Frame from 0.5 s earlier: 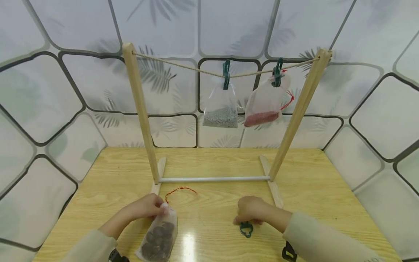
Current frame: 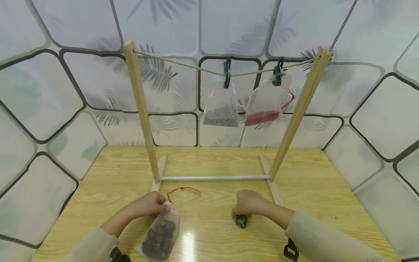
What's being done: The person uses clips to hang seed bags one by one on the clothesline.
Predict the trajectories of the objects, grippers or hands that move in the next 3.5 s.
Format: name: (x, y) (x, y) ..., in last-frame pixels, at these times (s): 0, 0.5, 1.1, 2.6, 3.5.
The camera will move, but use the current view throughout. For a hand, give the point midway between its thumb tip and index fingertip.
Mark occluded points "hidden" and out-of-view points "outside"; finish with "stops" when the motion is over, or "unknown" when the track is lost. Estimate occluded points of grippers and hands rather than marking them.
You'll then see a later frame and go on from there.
mesh bag of dark seeds: (160, 234) (163, 234) (172, 227) (180, 169) (181, 121)
green plastic clip: (242, 219) (233, 205) (226, 193) (212, 139) (193, 65)
left hand: (170, 211) (175, 210) (179, 207) (182, 149) (179, 100)
right hand: (239, 213) (230, 201) (222, 190) (209, 136) (196, 56)

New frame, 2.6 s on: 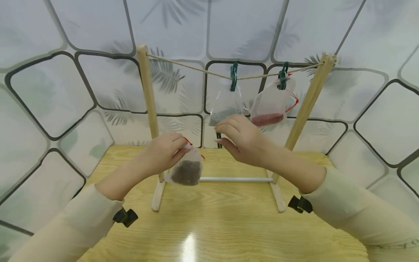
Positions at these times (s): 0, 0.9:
mesh bag of dark seeds: (187, 168) (189, 122)
green plastic clip: (219, 138) (203, 68)
left hand: (188, 149) (187, 102)
right hand: (216, 136) (206, 60)

